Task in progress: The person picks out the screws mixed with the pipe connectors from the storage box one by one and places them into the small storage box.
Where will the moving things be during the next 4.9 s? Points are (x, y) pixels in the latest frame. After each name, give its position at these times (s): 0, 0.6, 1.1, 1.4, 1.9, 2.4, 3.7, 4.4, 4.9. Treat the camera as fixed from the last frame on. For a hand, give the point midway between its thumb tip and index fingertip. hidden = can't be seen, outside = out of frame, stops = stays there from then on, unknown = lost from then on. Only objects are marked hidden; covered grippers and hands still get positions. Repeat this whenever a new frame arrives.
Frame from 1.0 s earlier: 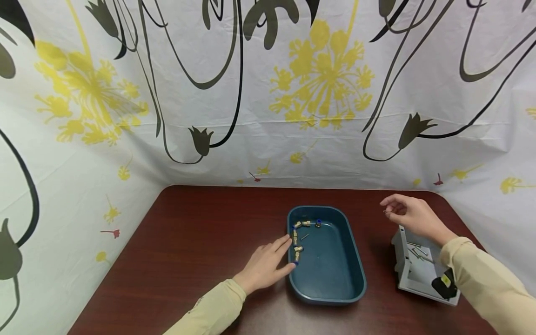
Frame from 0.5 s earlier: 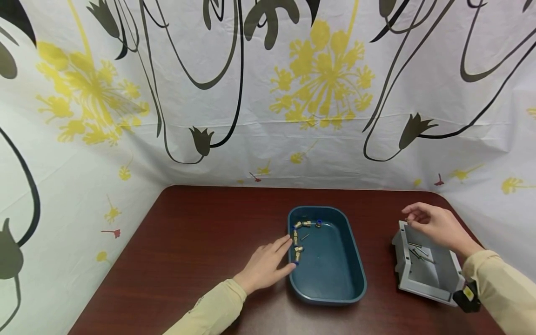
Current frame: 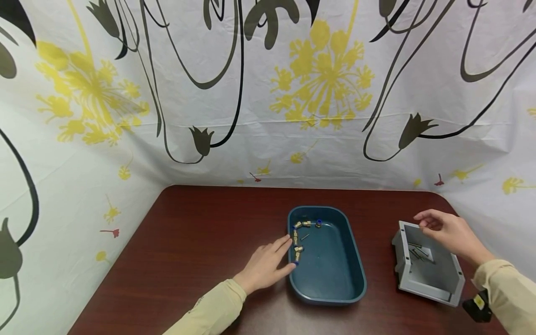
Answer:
right hand: (421, 225) (399, 214) (346, 212) (322, 215) (308, 224) (306, 232) (307, 238) (308, 237) (311, 227)

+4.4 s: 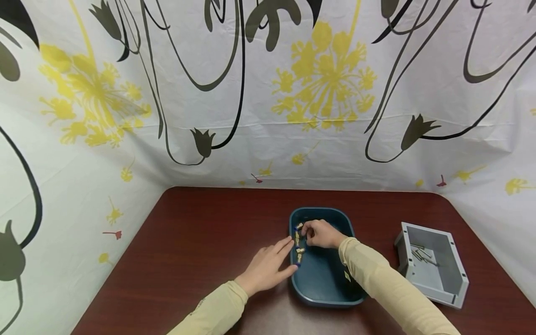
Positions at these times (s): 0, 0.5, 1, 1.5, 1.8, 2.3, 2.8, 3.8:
small metal screw: hidden (309, 231) (319, 222) (333, 219) (345, 216) (366, 215) (383, 214) (420, 226)
right hand: (310, 239) (313, 229) (322, 221) (336, 217) (347, 215) (369, 213) (387, 213) (424, 224)

